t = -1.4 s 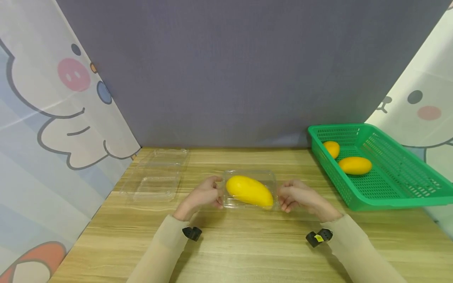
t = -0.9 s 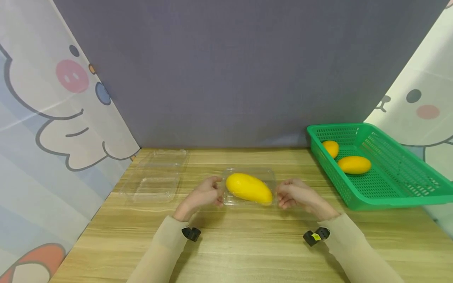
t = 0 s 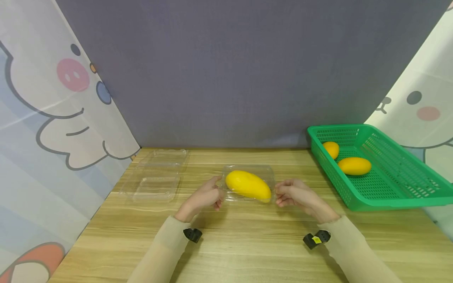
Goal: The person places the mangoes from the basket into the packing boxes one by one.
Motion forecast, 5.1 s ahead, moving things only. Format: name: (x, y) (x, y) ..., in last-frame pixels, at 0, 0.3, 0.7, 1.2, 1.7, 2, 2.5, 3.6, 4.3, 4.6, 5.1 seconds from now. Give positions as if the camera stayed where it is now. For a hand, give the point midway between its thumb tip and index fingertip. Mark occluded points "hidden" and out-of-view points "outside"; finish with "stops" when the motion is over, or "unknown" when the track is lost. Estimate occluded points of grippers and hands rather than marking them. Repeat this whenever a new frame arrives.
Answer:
clear plastic clamshell box: (248, 184) (249, 184) (249, 183) (248, 183) (248, 183) (249, 183) (249, 182) (252, 182) (258, 179) (260, 178) (264, 177)
long yellow mango: (248, 186) (249, 185) (249, 184) (248, 184) (249, 184) (249, 184) (249, 183) (252, 183) (257, 180) (259, 179) (263, 177)
left hand: (222, 189) (222, 188) (222, 187) (222, 186) (222, 187) (222, 187) (222, 187) (227, 187) (220, 185) (211, 180) (190, 178)
right hand: (276, 193) (276, 196) (276, 202) (276, 202) (276, 203) (276, 203) (276, 201) (246, 188) (253, 185) (256, 183) (260, 181)

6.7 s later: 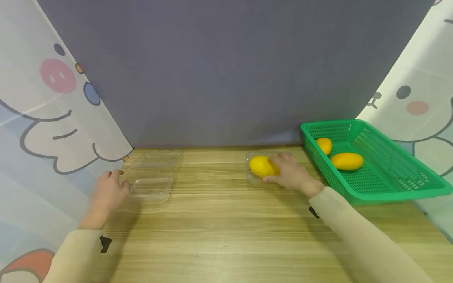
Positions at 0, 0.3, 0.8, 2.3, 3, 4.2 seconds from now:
clear plastic clamshell box: (271, 168) (274, 166) (276, 165) (279, 160) stops
long yellow mango: (270, 168) (273, 166) (275, 165) (279, 159) stops
clear plastic clamshell box: (151, 177) (151, 177) (152, 177) (162, 179) (169, 179) (184, 178)
left hand: (118, 179) (112, 181) (111, 181) (126, 185) (136, 185) (153, 186)
right hand: (268, 169) (272, 168) (273, 167) (280, 159) (292, 148) (321, 134)

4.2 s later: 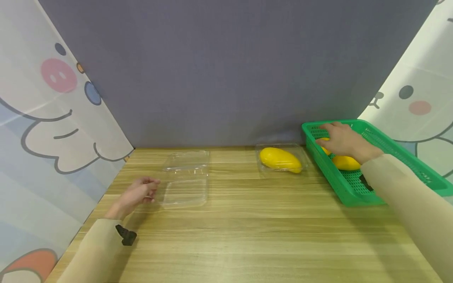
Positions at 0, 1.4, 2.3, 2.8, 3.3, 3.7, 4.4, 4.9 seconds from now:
clear plastic clamshell box: (185, 178) (198, 181) (200, 182) (203, 182) (206, 183) (208, 184) (214, 184) (218, 184)
orange-yellow mango: (348, 162) (348, 162) hidden hidden hidden (348, 157) (342, 150) (333, 147)
left hand: (154, 186) (166, 188) (168, 188) (171, 189) (174, 189) (175, 189) (182, 190) (188, 192)
right hand: (322, 134) (342, 152) unknown

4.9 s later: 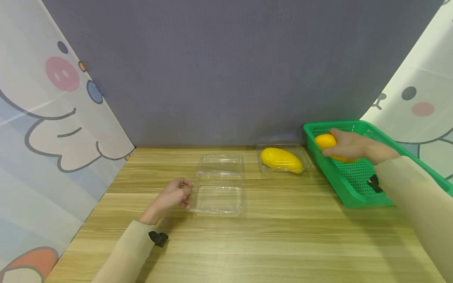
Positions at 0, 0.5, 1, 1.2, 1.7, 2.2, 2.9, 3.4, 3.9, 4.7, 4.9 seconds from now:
clear plastic clamshell box: (219, 184) (224, 185) (226, 186) (227, 187) (229, 187) stops
orange-yellow mango: (336, 149) (322, 151) (310, 153) (304, 156) (297, 166) (292, 171) (276, 173) (265, 173) (251, 175) (240, 182) (238, 184)
left hand: (189, 192) (193, 194) (196, 195) (197, 195) (199, 196) (201, 197) stops
right hand: (329, 148) (316, 152) (305, 154) (300, 156) (290, 163) (285, 169) (268, 170) (257, 169) (243, 171) (231, 177) (229, 180)

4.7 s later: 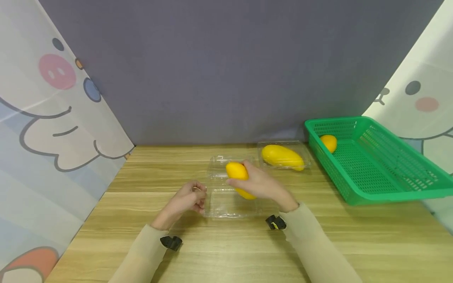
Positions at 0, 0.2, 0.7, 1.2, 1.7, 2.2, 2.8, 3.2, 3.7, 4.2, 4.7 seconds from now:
orange-yellow mango: (241, 180) (239, 183) (237, 189) (233, 194) (231, 199) (229, 200) (225, 200) stops
right hand: (232, 176) (230, 178) (228, 186) (224, 191) (222, 199) (222, 203) (220, 198) (219, 196) (219, 198) (222, 190) (225, 177)

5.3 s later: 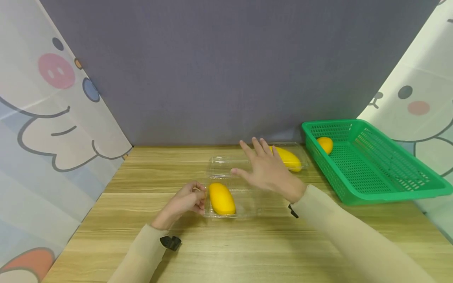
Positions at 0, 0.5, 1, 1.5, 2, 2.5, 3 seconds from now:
right hand: (236, 156) (249, 141) (263, 132) (276, 126) (292, 117) (308, 112) (313, 114)

